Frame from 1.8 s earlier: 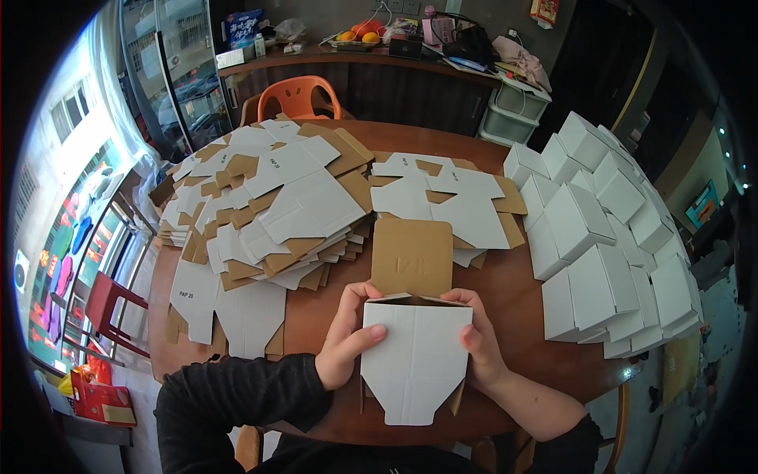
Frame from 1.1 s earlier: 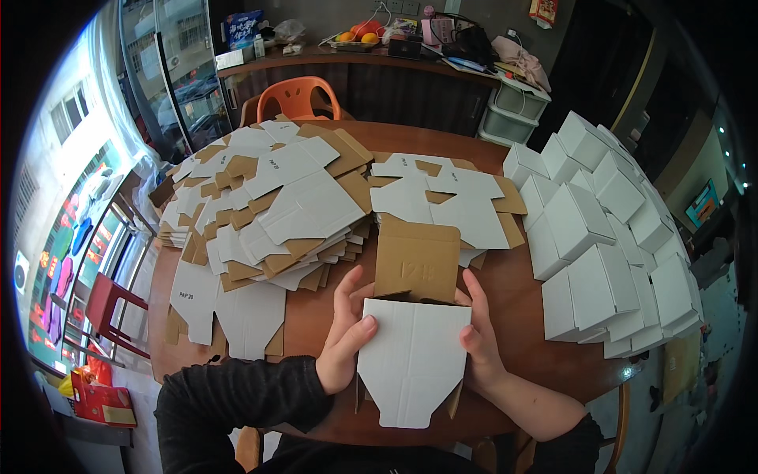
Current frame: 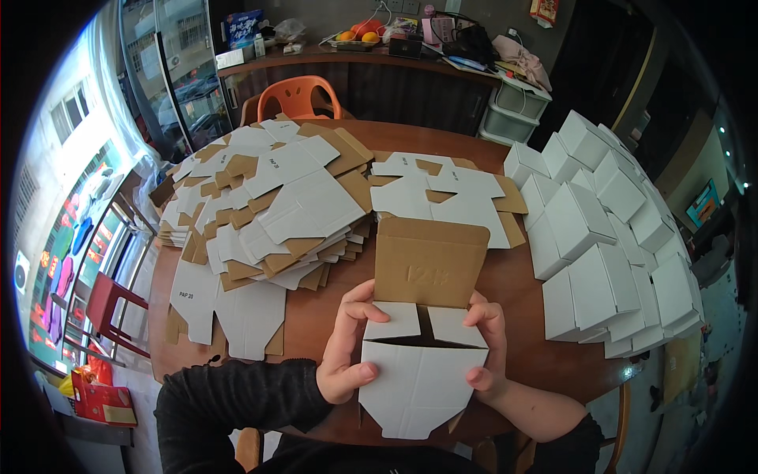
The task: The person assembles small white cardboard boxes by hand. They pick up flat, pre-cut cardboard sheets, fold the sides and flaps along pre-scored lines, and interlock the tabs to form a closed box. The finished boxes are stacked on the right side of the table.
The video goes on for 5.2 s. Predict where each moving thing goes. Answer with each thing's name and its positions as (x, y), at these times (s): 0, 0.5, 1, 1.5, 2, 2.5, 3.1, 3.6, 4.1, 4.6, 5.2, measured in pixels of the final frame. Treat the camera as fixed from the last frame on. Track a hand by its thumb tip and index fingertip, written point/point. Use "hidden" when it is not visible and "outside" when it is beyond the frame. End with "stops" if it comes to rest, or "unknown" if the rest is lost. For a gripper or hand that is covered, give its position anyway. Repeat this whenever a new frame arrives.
white cardboard box: (424, 350) (425, 347) (424, 353) (424, 361) (422, 354) (418, 360) (418, 362) (417, 364) (419, 367) stops
left hand: (373, 372)/(384, 316) (379, 364)/(382, 309) (374, 375)/(375, 319) (375, 385)/(372, 325) (378, 336)/(375, 290) (376, 320)/(396, 300) (379, 318)/(397, 300) (379, 322)/(395, 316) (393, 319)/(389, 300) (396, 322)/(385, 303) (397, 332)/(386, 303)
right hand: (461, 382)/(468, 320) (467, 364)/(467, 314) (464, 380)/(471, 323) (461, 396)/(476, 331) (470, 337)/(455, 289) (461, 323)/(443, 304) (461, 321)/(444, 304) (460, 329)/(443, 315) (460, 318)/(441, 315) (445, 320)/(430, 313) (448, 330)/(437, 319)

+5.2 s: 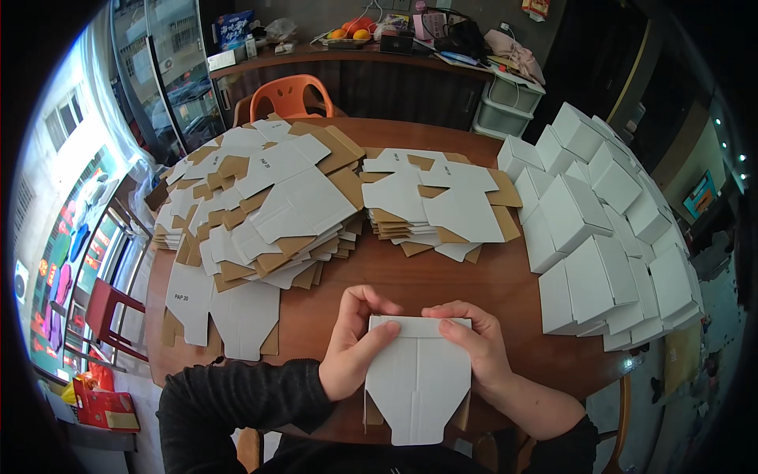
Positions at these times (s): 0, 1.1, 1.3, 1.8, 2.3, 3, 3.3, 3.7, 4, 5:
white cardboard box: (418, 369) (427, 354) (428, 354) (424, 356) (420, 347) (424, 339) (423, 339) (422, 338) (407, 328) (437, 332)
left hand: (392, 329)/(380, 300) (412, 394)/(376, 272) (413, 395)/(381, 277) (412, 381)/(402, 309) (388, 349)/(382, 287) (390, 402)/(376, 348) (395, 400)/(382, 355) (396, 393)/(385, 350) (358, 307)/(365, 277) (392, 334)/(376, 267)
right hand: (443, 326)/(432, 315) (465, 335)/(458, 321) (463, 333)/(457, 323) (458, 338)/(446, 329) (474, 335)/(474, 279) (469, 392)/(482, 355) (470, 388)/(480, 355) (472, 381)/(473, 352) (484, 365)/(464, 285) (511, 347)/(477, 308)

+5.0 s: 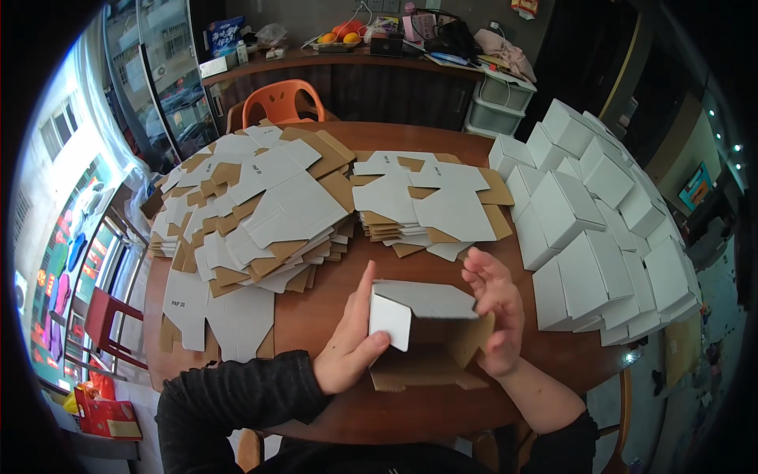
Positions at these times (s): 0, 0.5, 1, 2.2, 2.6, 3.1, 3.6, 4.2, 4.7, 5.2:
white cardboard box: (426, 332) (422, 335) (403, 285) (404, 283) (404, 283) (404, 283) (395, 300) (390, 301) (388, 303) (387, 297)
left hand: (383, 335)/(366, 269) (382, 320)/(388, 286) (358, 287)/(354, 255) (82, 211)/(89, 223) (111, 148)/(131, 131) (347, 282)/(360, 255) (344, 316)/(357, 272) (346, 323)/(357, 273) (345, 308)/(358, 277) (348, 305)/(355, 274)
right hand: (502, 345)/(467, 306) (478, 326)/(448, 308) (494, 295)/(478, 281) (167, 451)/(178, 439) outside/(227, 473) (470, 240)/(458, 226) (440, 285)/(428, 277) (428, 297)/(406, 288) (426, 296)/(402, 296) (428, 289)/(403, 287)

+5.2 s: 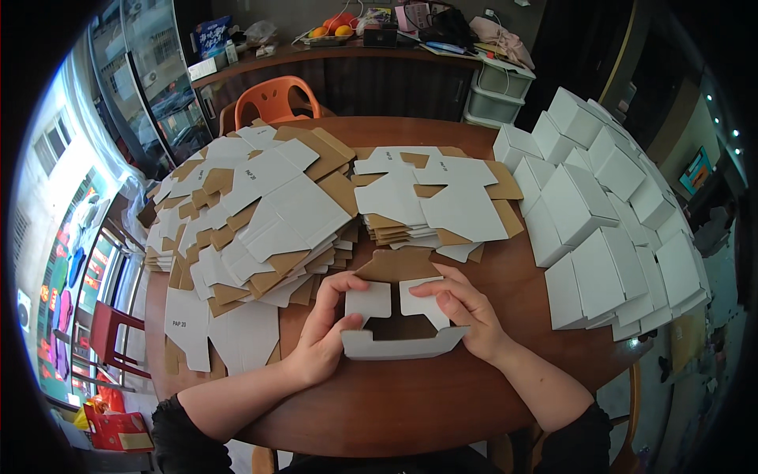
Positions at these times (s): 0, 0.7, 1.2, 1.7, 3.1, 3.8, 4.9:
white cardboard box: (400, 310) (399, 313) (397, 316) (399, 316) (399, 321) (398, 331) (402, 337)
left hand: (358, 317)/(364, 283) (334, 340)/(362, 292) (353, 328)/(362, 297) (358, 327)/(346, 260) (352, 327)/(367, 287) (383, 352)/(376, 313) (364, 341)/(366, 301)
right hand: (443, 297)/(415, 295) (448, 344)/(427, 302) (439, 319)/(430, 293) (436, 320)/(446, 251) (437, 321)/(425, 296) (429, 342)/(413, 312) (439, 329)/(431, 295)

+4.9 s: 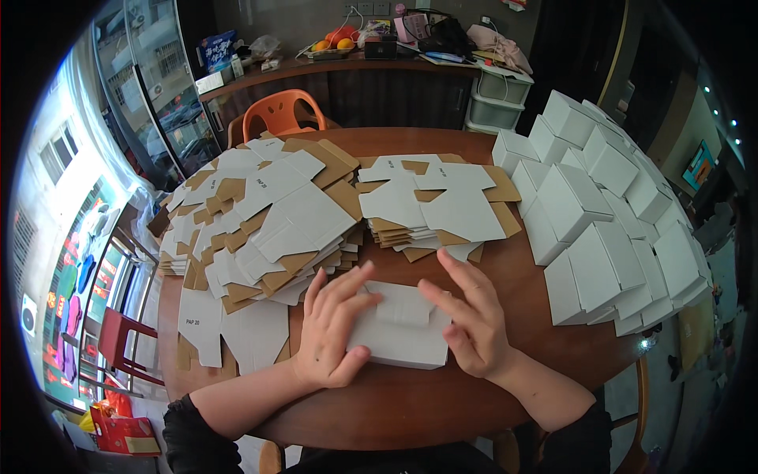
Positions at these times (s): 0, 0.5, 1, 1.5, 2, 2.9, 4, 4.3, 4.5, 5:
left hand: (368, 335)/(369, 298) (367, 330)/(349, 296) (384, 349)/(360, 301) (353, 330)/(338, 272) (344, 341)/(350, 301) (363, 340)/(347, 289) (389, 364)/(368, 285) (388, 362)/(374, 287) (388, 363)/(393, 301) (372, 335)/(372, 283)
right hand: (437, 322)/(429, 291) (425, 333)/(444, 306) (422, 338)/(446, 318) (447, 322)/(455, 296) (459, 332)/(458, 293) (446, 351)/(443, 349) (395, 369)/(398, 322) (394, 370)/(398, 318) (394, 370)/(400, 317) (401, 368)/(411, 315)

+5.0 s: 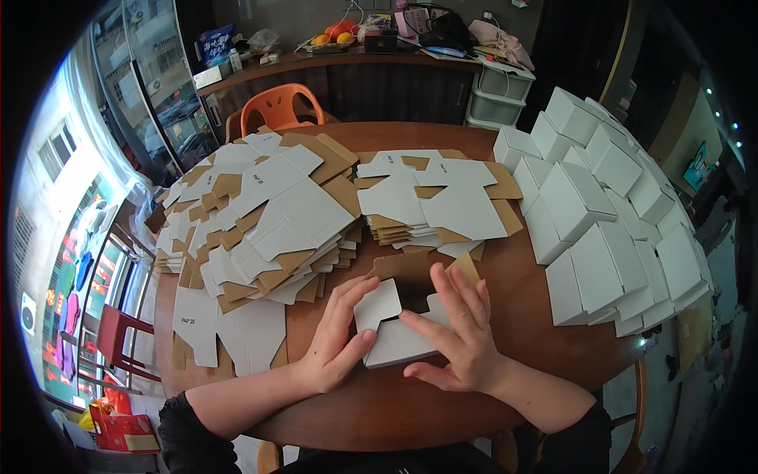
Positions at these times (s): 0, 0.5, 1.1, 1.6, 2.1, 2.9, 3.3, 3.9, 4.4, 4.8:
white cardboard box: (409, 318) (406, 315) (394, 315) (396, 315) (389, 314) (391, 316) (396, 325) (398, 330) stops
left hand: (371, 335)/(372, 281) (372, 333)/(367, 272) (358, 331)/(361, 269) (354, 328)/(364, 269) (357, 327)/(360, 262) (353, 323)/(363, 268) (362, 330)/(374, 278) (366, 331)/(384, 309) (368, 337)/(385, 320) (388, 374)/(387, 348)
right hand: (401, 368)/(412, 314) (433, 325)/(470, 257) (419, 341)/(430, 293) (417, 345)/(419, 300) (423, 341)/(412, 297) (420, 338)/(409, 294) (446, 354)/(429, 295) (453, 362)/(426, 320) (448, 364)/(415, 338) (451, 368)/(415, 338)

